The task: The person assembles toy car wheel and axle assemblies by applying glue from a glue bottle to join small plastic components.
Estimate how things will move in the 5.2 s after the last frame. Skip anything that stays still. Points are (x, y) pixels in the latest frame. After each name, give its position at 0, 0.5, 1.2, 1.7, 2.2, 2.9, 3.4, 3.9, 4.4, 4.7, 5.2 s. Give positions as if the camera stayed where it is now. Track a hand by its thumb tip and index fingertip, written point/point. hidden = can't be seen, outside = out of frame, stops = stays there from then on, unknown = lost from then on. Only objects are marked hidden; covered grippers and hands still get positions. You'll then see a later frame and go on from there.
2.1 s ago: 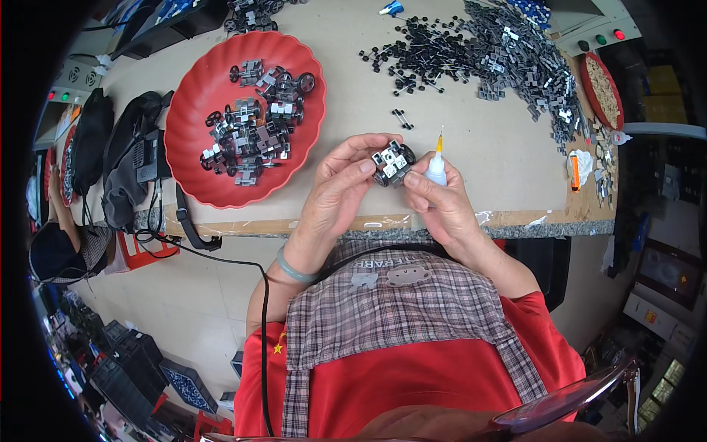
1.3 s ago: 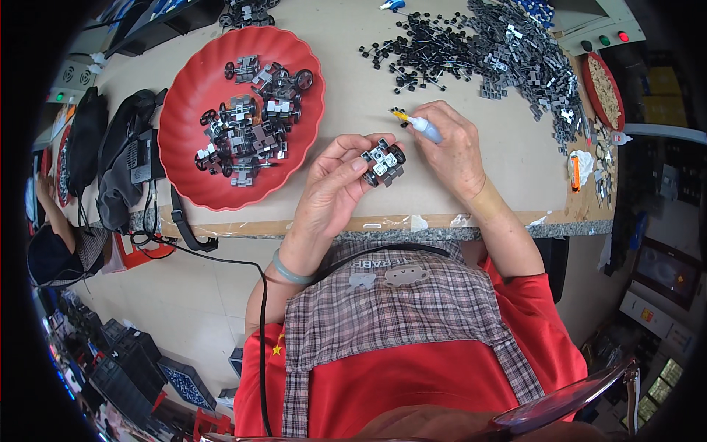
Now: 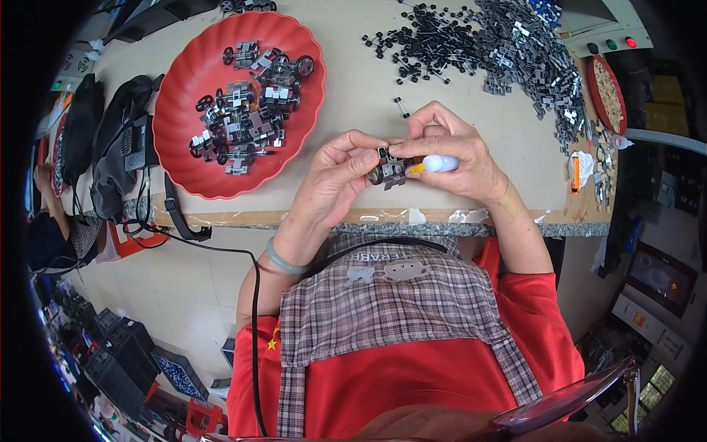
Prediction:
white glue bottle with yellow nozzle: (437, 165) (451, 140) (446, 155) (449, 155) (452, 155) (453, 159) (438, 167) (450, 165) (451, 167) (446, 169) (466, 135)
grey toy car chassis with black wheels: (392, 169) (380, 165) (378, 167) (379, 167) (379, 164) (378, 163) (377, 163) (378, 161) stops
small axle with two black wheels: (390, 152) (381, 151) (379, 152) (379, 151) (380, 148) stops
right hand: (413, 172)/(394, 148) (442, 151)/(442, 117) (441, 164)/(455, 117) unknown

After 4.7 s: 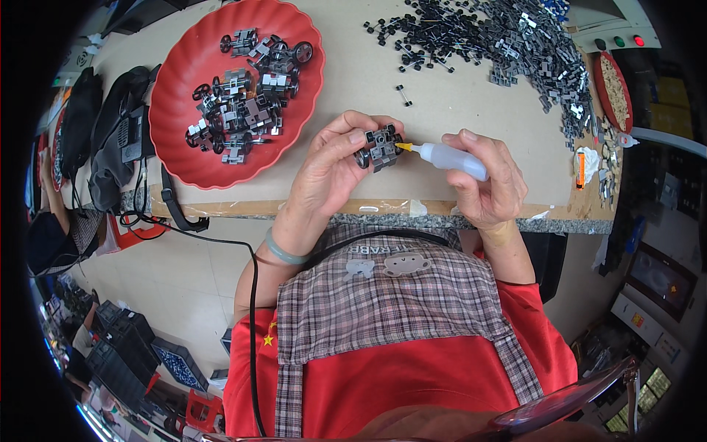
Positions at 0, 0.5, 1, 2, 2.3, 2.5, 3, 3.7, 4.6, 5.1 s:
white glue bottle with yellow nozzle: (451, 159) (472, 125) (507, 83) (496, 120) (491, 139) (491, 134) (487, 148) (478, 160) (456, 159) (446, 174)
grey toy car chassis with black wheels: (380, 148) (373, 146) (369, 147) (372, 149) (374, 150) (374, 150) (377, 150) (387, 152) (403, 156) (402, 158)
small grey plastic plate: hidden hidden (493, 75) (474, 123) (472, 122) (472, 125) (473, 131) (437, 147) (412, 151) (406, 154)
left hand: (360, 132)/(375, 126) (357, 137)/(373, 130) (356, 136)/(366, 127) (357, 136)/(369, 129) (358, 136)/(371, 129) (358, 135)/(370, 127) (361, 136)/(375, 130) (368, 136)/(383, 131) (390, 136)/(397, 139) (389, 140)/(396, 136)
right hand: (437, 172)/(463, 128) (468, 124)/(484, 107) (494, 82)/(503, 70) (488, 120)/(491, 111) (491, 134)/(477, 118) (482, 137)/(479, 118) (480, 149)/(476, 132) (444, 161)/(442, 136) (424, 158)/(414, 144) (410, 168)/(405, 142)

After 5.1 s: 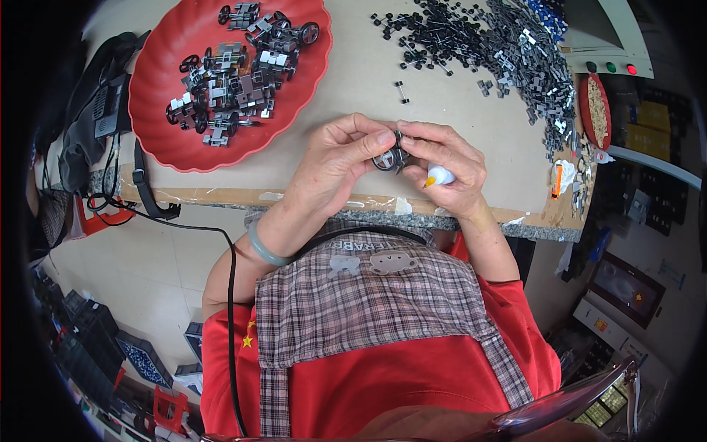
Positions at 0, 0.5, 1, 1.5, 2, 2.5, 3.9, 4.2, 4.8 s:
white glue bottle with yellow nozzle: (439, 176) (440, 158) (439, 153) (436, 163) (437, 150) (456, 107) outside outside (390, 12)
grey toy car chassis with black wheels: (390, 155) (394, 168) (394, 140) (394, 144) (395, 135) (293, 56) (292, 28) stops
small grey plastic plate: (400, 151) (404, 169) (397, 151) (394, 155) hidden hidden hidden hidden hidden
left hand: (385, 136)/(391, 132) (394, 144)/(396, 128) (406, 161)/(409, 130) (402, 162)/(400, 149) (396, 151)/(399, 134) (296, 79)/(287, 45) (351, 149)/(368, 131) (346, 145)/(366, 127) (343, 141)/(367, 123)
right hand: (401, 166)/(401, 140) (410, 168)/(409, 136) (410, 158)/(410, 145) (399, 167)/(409, 157) (406, 150)/(409, 152) (426, 109)/(422, 94) outside outside (369, 28)/(372, 3)

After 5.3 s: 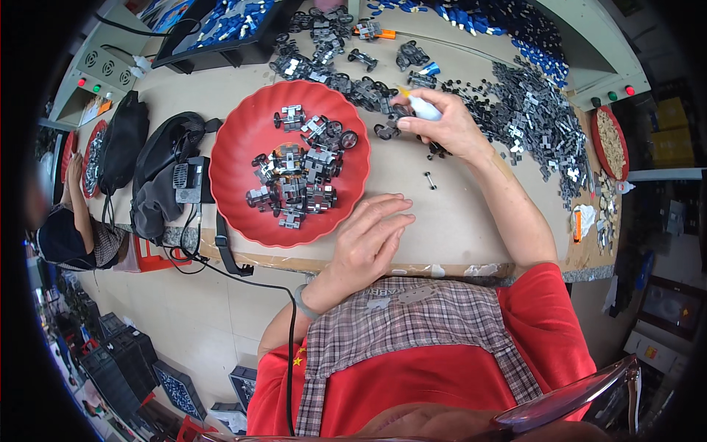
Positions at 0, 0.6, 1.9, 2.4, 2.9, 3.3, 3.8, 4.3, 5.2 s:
white glue bottle with yellow nozzle: (423, 108) (450, 212) (459, 201) (443, 184) (446, 232) (430, 242) (458, 205) (457, 232) (451, 235)
grey toy car chassis with black wheels: (392, 124) (413, 215) (401, 222) (409, 220) (410, 232) (408, 232) (423, 229) stops
small axle with two black wheels: (430, 180) (430, 180) (430, 180) (433, 180) (425, 205) (417, 228) (422, 220) stops
left hand: (396, 229)/(409, 218) (384, 196)/(411, 189) (388, 213)/(388, 215) (406, 227)/(412, 209) (414, 234)/(416, 220) (417, 237)/(417, 222) (419, 233)/(425, 216) (413, 224)/(421, 212) (406, 223)/(416, 219)
right hand: (399, 128)/(396, 105) (431, 215)/(430, 202) (438, 203)/(443, 188) (439, 183)/(437, 175) (436, 231)/(427, 220) (433, 235)/(429, 229) (430, 217)/(430, 193) (428, 250)/(430, 206) (427, 244)/(426, 203)

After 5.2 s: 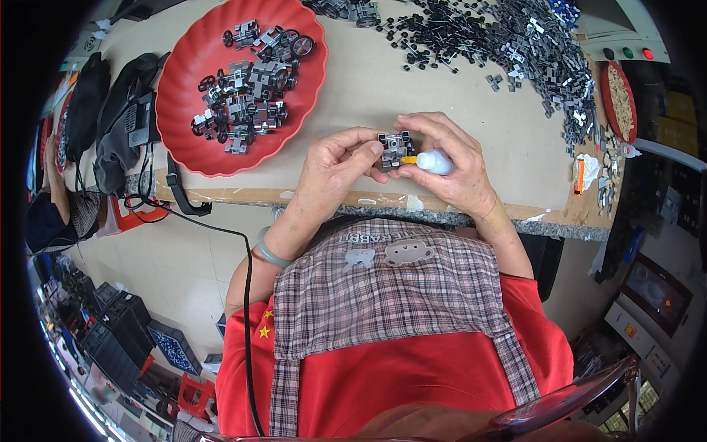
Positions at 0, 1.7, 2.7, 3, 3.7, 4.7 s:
white glue bottle with yellow nozzle: (432, 161) (450, 141) (454, 145) (450, 146) (465, 130) (443, 153)
right hand: (402, 171)/(401, 121) (442, 149)/(454, 108) (443, 153)/(459, 111) (437, 156)/(458, 113) (457, 132)/(466, 110) (431, 162)/(448, 121)

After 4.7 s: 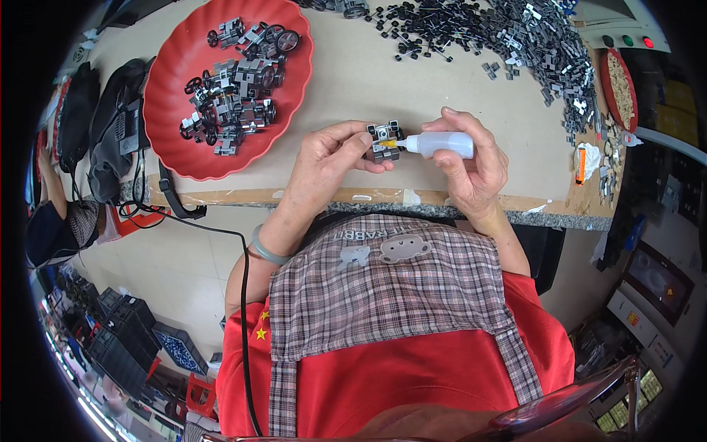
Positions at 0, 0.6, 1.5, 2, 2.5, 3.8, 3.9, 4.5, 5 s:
white glue bottle with yellow nozzle: (439, 145) (439, 143) (450, 144) (464, 116) (492, 72) (466, 130) (461, 139) (458, 150) (443, 164)
grey toy car chassis with black wheels: (384, 141) (385, 140) (384, 135) (376, 136) (379, 133) (398, 146) (400, 147) stops
small axle with two black wheels: (382, 126) (383, 125) (380, 121) (373, 123) (376, 121) (395, 132) (398, 133) hidden hidden
small grey plastic plate: (490, 70) (490, 70) (490, 70) (490, 70) (486, 65) (429, 125) (420, 134) (414, 143) (406, 148)
left hand: (366, 132)/(381, 129) (370, 132)/(383, 137) (366, 129)/(380, 124) (358, 137)/(374, 129) (366, 134)/(379, 128) (382, 140)/(391, 136) (386, 140)/(394, 137) (399, 141)/(408, 143) (400, 145)/(409, 143)
right hand: (427, 154)/(443, 111) (426, 153)/(442, 110) (434, 152)/(460, 112) (456, 121)/(468, 99) (480, 71)/(489, 61) (434, 141)/(434, 115) (426, 150)/(429, 123) (422, 154)/(425, 136) (420, 158)/(414, 140)

